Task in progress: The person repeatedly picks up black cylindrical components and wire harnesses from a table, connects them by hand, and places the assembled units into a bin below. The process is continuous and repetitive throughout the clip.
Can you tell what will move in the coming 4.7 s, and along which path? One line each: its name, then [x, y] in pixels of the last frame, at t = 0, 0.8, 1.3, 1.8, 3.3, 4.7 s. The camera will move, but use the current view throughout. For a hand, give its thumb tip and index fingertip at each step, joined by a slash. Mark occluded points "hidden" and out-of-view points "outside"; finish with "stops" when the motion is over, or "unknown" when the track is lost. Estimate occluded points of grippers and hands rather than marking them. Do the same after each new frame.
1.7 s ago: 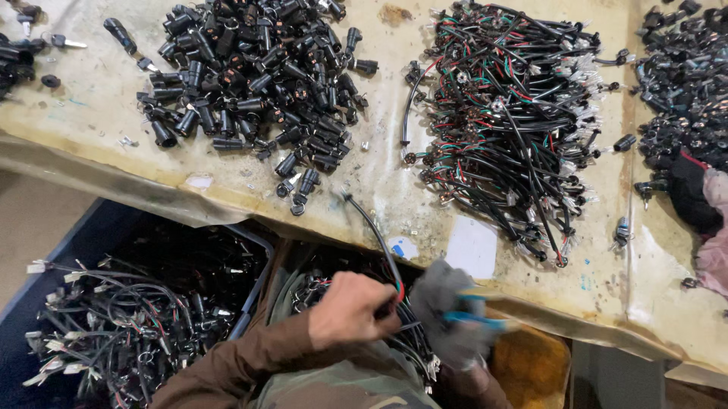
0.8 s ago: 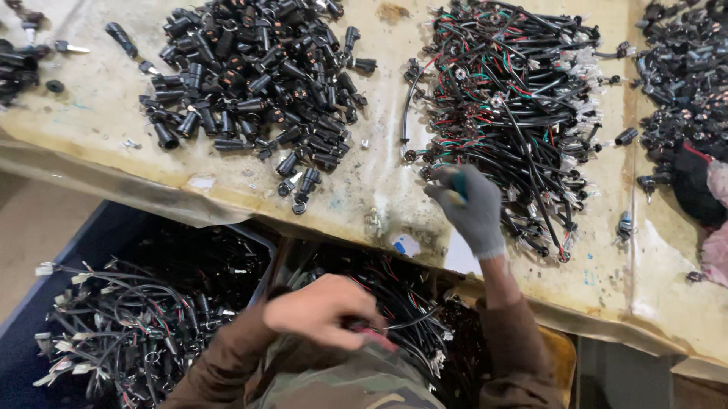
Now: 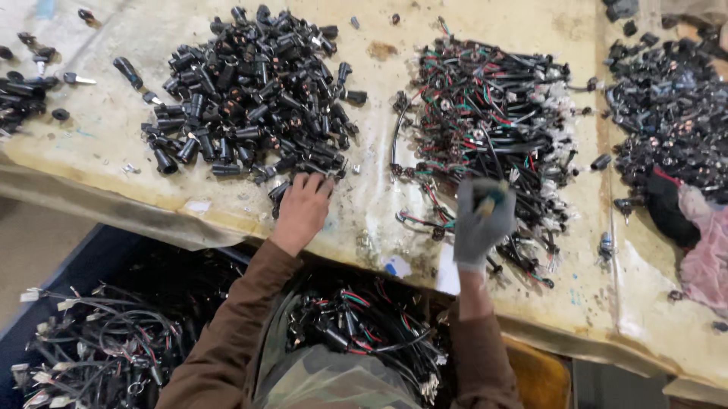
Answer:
blue-handled pliers: [486, 204] [384, 246] [455, 238] [411, 312] [450, 309] [505, 242]
black lock cylinder: hidden [373, 265] [370, 284] [378, 334] [387, 341] hidden
black wire harness: [444, 225] [445, 219] [438, 227] [371, 258] [387, 269] hidden
left hand: [328, 202]/[332, 182] [389, 277]/[380, 261] [375, 288]/[381, 284] [387, 359]/[390, 334] [391, 352]/[390, 331] [406, 179]/[420, 166]
right hand: [463, 178]/[470, 182] [381, 258]/[385, 236] [427, 235]/[441, 230] [390, 333]/[389, 319] [430, 292]/[423, 302] [502, 237]/[518, 235]

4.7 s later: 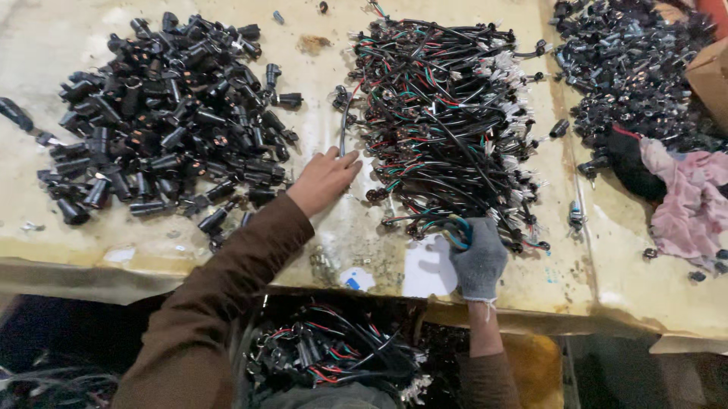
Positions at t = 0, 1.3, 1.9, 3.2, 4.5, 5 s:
blue-handled pliers: [454, 233] [448, 235] [455, 233] [449, 157] [484, 172] [669, 191]
left hand: [342, 182]/[355, 166] [333, 166]/[324, 153] outside [328, 185]/[333, 147] [295, 225]/[277, 187] [293, 227]/[277, 189]
right hand: [450, 228]/[465, 223] [442, 231]/[454, 224] [448, 229]/[461, 224] [433, 156]/[459, 150] [470, 169]/[487, 170] [676, 155]/[661, 151]

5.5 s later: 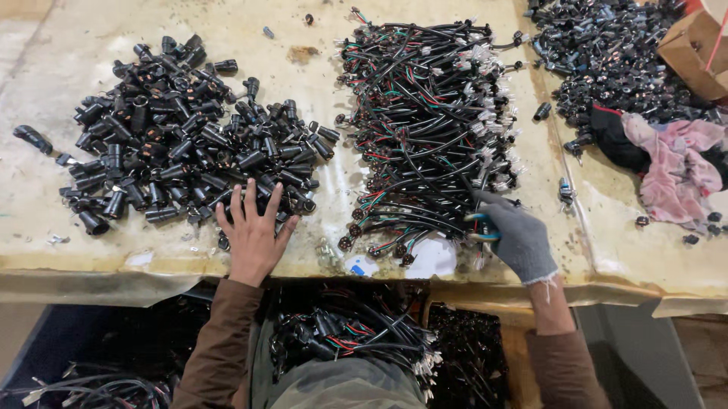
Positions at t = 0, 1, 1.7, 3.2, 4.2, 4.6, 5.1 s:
blue-handled pliers: [485, 227] [458, 136] [395, 205] [341, 249] [372, 300] [425, 315] [433, 309]
black lock cylinder: hidden hidden hidden [320, 298] [339, 312] [365, 356] [351, 345]
black wire harness: hidden hidden [417, 148] [377, 186] [345, 242] [361, 270] [364, 277]
left hand: [295, 218]/[279, 185] [292, 216]/[277, 182] [337, 155]/[337, 133] [321, 298]/[331, 294] [350, 330]/[348, 312] [374, 372]/[372, 347] [355, 360]/[357, 337]
right hand: [483, 226]/[482, 213] [458, 133]/[470, 134] [388, 209]/[390, 193] [334, 263]/[344, 239] [344, 310]/[340, 299] [446, 319]/[414, 322] [401, 324]/[404, 319]

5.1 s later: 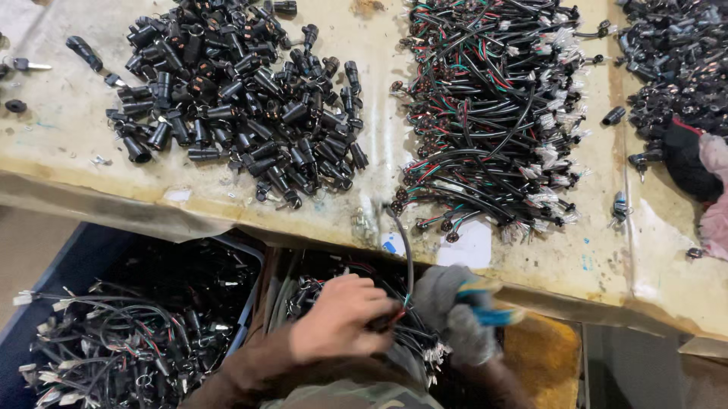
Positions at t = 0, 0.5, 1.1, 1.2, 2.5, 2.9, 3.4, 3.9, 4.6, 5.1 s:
blue-handled pliers: [482, 304] [420, 225] [414, 220] [439, 217] [408, 219] [453, 263] [411, 289] [480, 329] [479, 200] [392, 224]
black wire harness: [408, 256] [400, 301] hidden hidden hidden hidden hidden hidden hidden hidden
black lock cylinder: hidden hidden [355, 112] [349, 163] [366, 269] [370, 275] [372, 290] [391, 350] hidden hidden
black wire harness: hidden hidden [468, 216] [473, 211] [466, 212] [436, 227] [391, 221] [393, 264] [395, 302] hidden
left hand: [385, 334]/[391, 313] [342, 328]/[364, 305] [365, 134]/[364, 113] [349, 176]/[354, 151] [376, 280]/[383, 263] [388, 291]/[391, 275] [386, 307]/[383, 285] [408, 367]/[413, 345] [348, 342]/[371, 307] [329, 171]/[332, 156]
right hand: [447, 312]/[447, 307] [400, 214]/[404, 207] [409, 227]/[418, 206] [428, 217]/[440, 202] [406, 229]/[413, 213] [416, 245]/[422, 242] [384, 286]/[393, 277] [477, 333]/[453, 342] [464, 193]/[473, 192] [391, 233]/[399, 214]

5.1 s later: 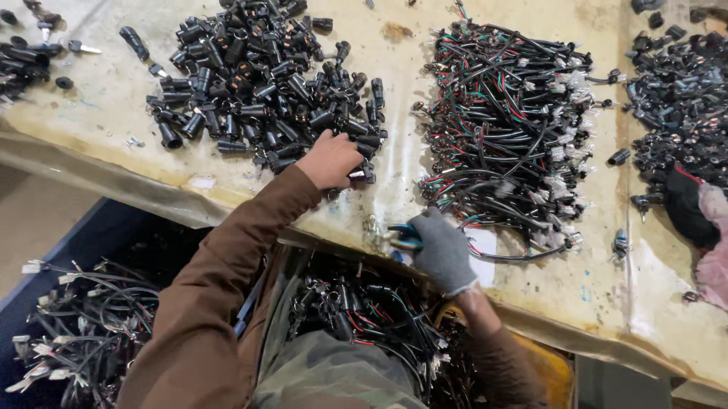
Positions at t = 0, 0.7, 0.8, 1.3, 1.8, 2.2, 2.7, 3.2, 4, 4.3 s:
blue-handled pliers: [404, 237] [462, 274] [450, 305] [451, 312] [480, 345] [473, 253] [441, 223] [426, 239] [552, 295] [487, 302]
black lock cylinder: [357, 174] [387, 263] [390, 283] [381, 305] [390, 360] [349, 351] hidden hidden hidden hidden
black wire harness: [483, 209] [472, 220] [444, 242] [414, 241] [421, 279] [424, 358] hidden hidden hidden hidden
black lock cylinder: hidden hidden hidden hidden hidden hidden hidden [387, 102] [379, 276] [393, 272]
black wire harness: hidden hidden hidden hidden hidden hidden hidden [490, 223] [506, 192] [462, 229]
left hand: [346, 180]/[350, 167] [397, 281]/[403, 262] [398, 302]/[402, 286] [395, 320]/[393, 302] [407, 375]/[413, 356] [352, 381]/[371, 368] [410, 123]/[400, 112] [387, 113]/[391, 87] [373, 271]/[383, 276] [402, 288]/[407, 275]
right hand: [402, 245]/[412, 228] [424, 257]/[430, 254] [426, 286]/[426, 285] [424, 304]/[422, 303] [460, 352]/[441, 357] [458, 254]/[466, 241] [438, 214]/[443, 210] [428, 254]/[428, 227] [495, 252]/[519, 247] [439, 286]/[458, 272]

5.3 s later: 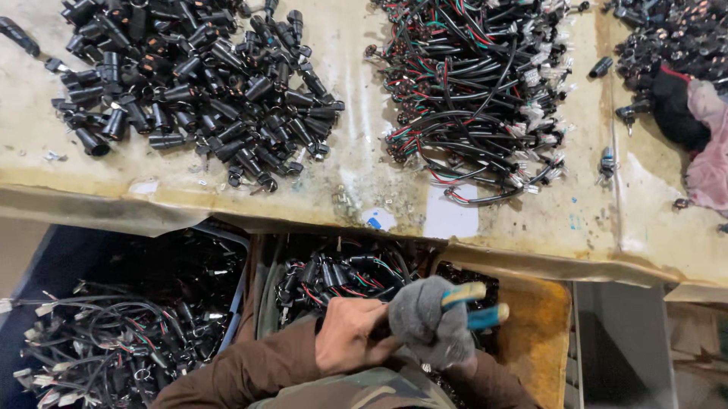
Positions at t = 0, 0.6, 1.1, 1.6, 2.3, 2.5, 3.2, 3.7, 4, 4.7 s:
blue-handled pliers: [469, 309] [462, 213] [394, 205] [402, 201] [419, 274] [453, 291] [459, 255] [491, 245] [432, 175] [384, 214]
black wire harness: [412, 358] [388, 305] hidden hidden hidden hidden hidden hidden hidden hidden
black lock cylinder: hidden hidden [320, 101] [346, 134] [362, 265] [363, 277] [386, 306] [378, 280] hidden hidden
black wire harness: hidden hidden [471, 192] [471, 196] [417, 199] [419, 212] [398, 216] [402, 223] [387, 310] hidden
black wire harness: hidden hidden hidden hidden hidden hidden hidden hidden [463, 180] [393, 145]
left hand: [394, 342]/[398, 316] [340, 322]/[368, 293] [317, 127]/[321, 115] [356, 149]/[340, 130] [369, 271]/[377, 274] [378, 298]/[382, 273] [398, 318]/[391, 293] [385, 296]/[391, 274] [327, 332]/[358, 297] [329, 168]/[335, 152]
right hand: [462, 316]/[435, 322] [465, 212]/[473, 204] [391, 212]/[398, 195] [400, 204]/[406, 191] [391, 263]/[397, 253] [408, 282]/[408, 269] [486, 278]/[449, 272] [474, 244]/[460, 254] [423, 176]/[440, 170] [380, 222]/[387, 199]

